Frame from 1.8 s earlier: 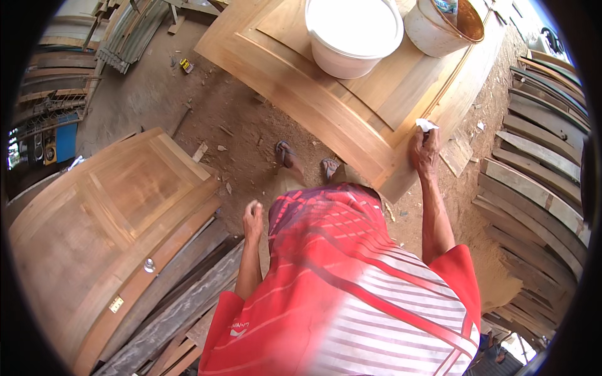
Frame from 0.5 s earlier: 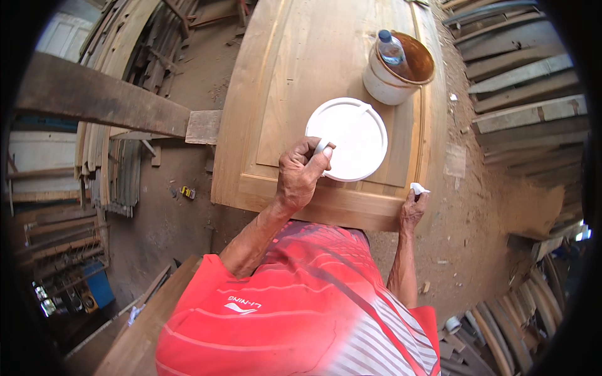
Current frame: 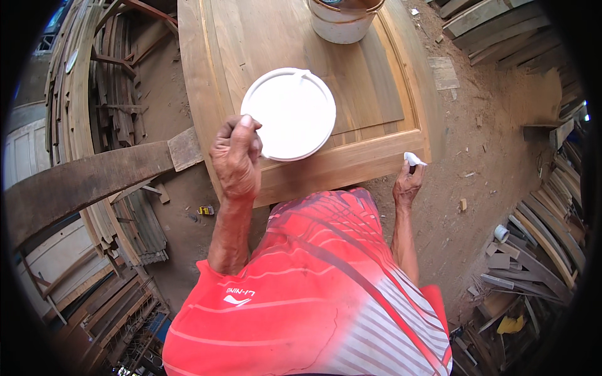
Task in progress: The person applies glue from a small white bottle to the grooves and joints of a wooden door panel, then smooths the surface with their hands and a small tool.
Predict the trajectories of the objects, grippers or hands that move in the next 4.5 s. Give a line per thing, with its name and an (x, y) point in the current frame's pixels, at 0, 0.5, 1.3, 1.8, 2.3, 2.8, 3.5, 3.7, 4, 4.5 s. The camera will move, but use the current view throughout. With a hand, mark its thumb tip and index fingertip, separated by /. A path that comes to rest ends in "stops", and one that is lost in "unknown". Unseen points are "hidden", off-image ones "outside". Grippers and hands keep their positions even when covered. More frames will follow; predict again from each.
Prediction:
white lidded plastic bucket: (289, 114) (211, 149) (215, 159) (207, 162) (207, 161) (211, 156) (216, 153) (219, 152) (223, 152) (232, 157)
small white glue bottle: (413, 160) (385, 136) (404, 81) (397, 80) (387, 84) stops
left hand: (244, 120)/(252, 124) (168, 173)/(178, 175) (176, 191)/(168, 182) (185, 191)/(175, 181) (188, 192)/(181, 186) (197, 184)/(179, 181) (247, 186)/(195, 151) (249, 182)/(198, 149) (252, 182)/(201, 149) (189, 174)/(186, 168)
right hand: (406, 160)/(411, 157) (383, 139)/(387, 135) (402, 84)/(407, 80) (393, 86)/(396, 85) (381, 91)/(385, 82) (398, 103)/(402, 104) (237, 161)/(240, 128) (237, 158)/(245, 129) (240, 148)/(255, 133) (329, 119)/(336, 121)

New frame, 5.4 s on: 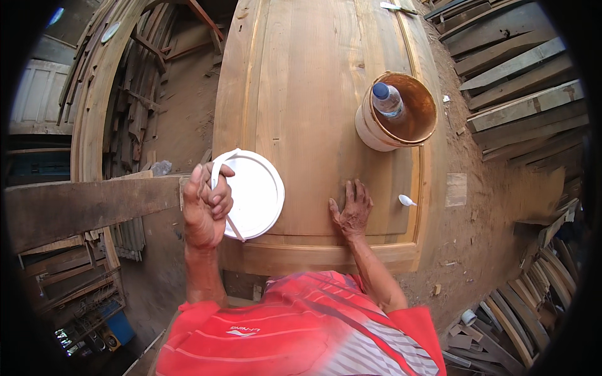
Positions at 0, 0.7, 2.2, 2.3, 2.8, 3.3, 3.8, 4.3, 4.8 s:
white lidded plastic bucket: (247, 195) (316, 57) (319, 68) stops
left hand: (189, 165)/(226, 171) (318, 5)/outside (281, 241)/(265, 234) (285, 249)/(270, 241) (291, 246)/(281, 240) (285, 244)/(276, 239) stops
right hand: (332, 201)/(349, 183) (329, 203)/(348, 185) (361, 175)/(357, 168) (364, 179)/(351, 169) (366, 175)/(359, 168) (369, 193)/(364, 186) (344, 238)/(343, 235) stops

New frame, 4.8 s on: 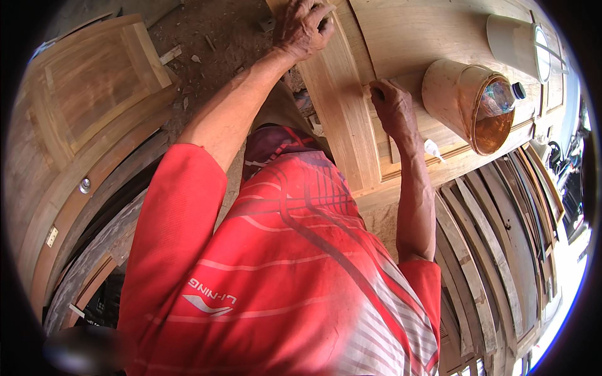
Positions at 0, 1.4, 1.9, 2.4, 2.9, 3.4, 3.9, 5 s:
right hand: (374, 89)/(372, 84) (377, 85)/(374, 81) (389, 109)/(386, 106) (381, 121)/(380, 117) (383, 119)/(382, 115) (385, 119)/(383, 115) (381, 120)/(379, 116) (368, 88)/(366, 84)

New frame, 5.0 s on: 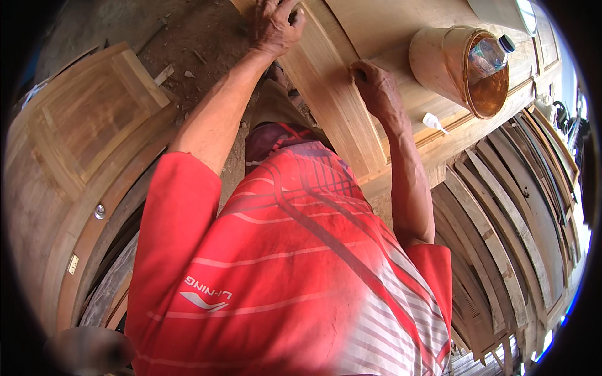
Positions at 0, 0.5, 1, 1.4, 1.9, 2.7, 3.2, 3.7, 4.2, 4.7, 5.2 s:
right hand: (355, 71)/(353, 68) (377, 76)/(377, 71) (383, 127)/(382, 124) (383, 128)/(383, 123) (384, 122)/(387, 115) (345, 98)/(351, 66) (346, 98)/(353, 67) (347, 97)/(353, 68) (350, 95)/(356, 67) (350, 94)/(356, 69) (356, 81)/(354, 63)

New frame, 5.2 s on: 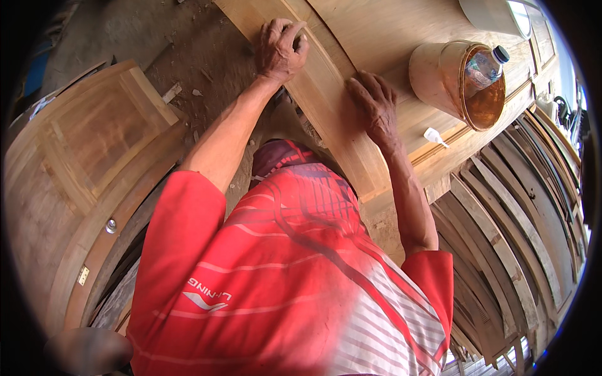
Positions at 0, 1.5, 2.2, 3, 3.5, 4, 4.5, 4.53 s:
left hand: (303, 39)/(305, 26) (302, 24)/(301, 17) (303, 29)/(301, 21) (304, 24)/(302, 18) (312, 32)/(307, 18) stops
right hand: (358, 102)/(356, 85) (356, 107)/(358, 77) (362, 121)/(362, 93) (354, 111)/(356, 83) (356, 89)/(347, 69) (368, 97)/(358, 77) (367, 100)/(353, 84) (367, 100)/(353, 84)

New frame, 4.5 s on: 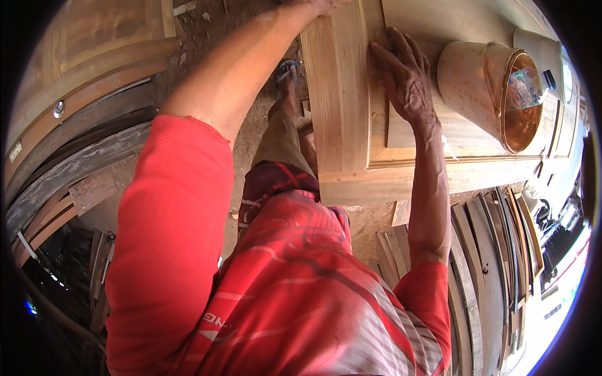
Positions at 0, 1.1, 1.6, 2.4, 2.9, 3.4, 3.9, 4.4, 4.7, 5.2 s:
right hand: (381, 65)/(373, 40) (375, 113)/(382, 83) (377, 105)/(386, 77) (381, 105)/(385, 77) (375, 114)/(376, 87) (374, 102)/(376, 76) (375, 65)/(379, 40) (373, 101)/(378, 76) (380, 90)/(384, 65) (374, 56)/(374, 31)

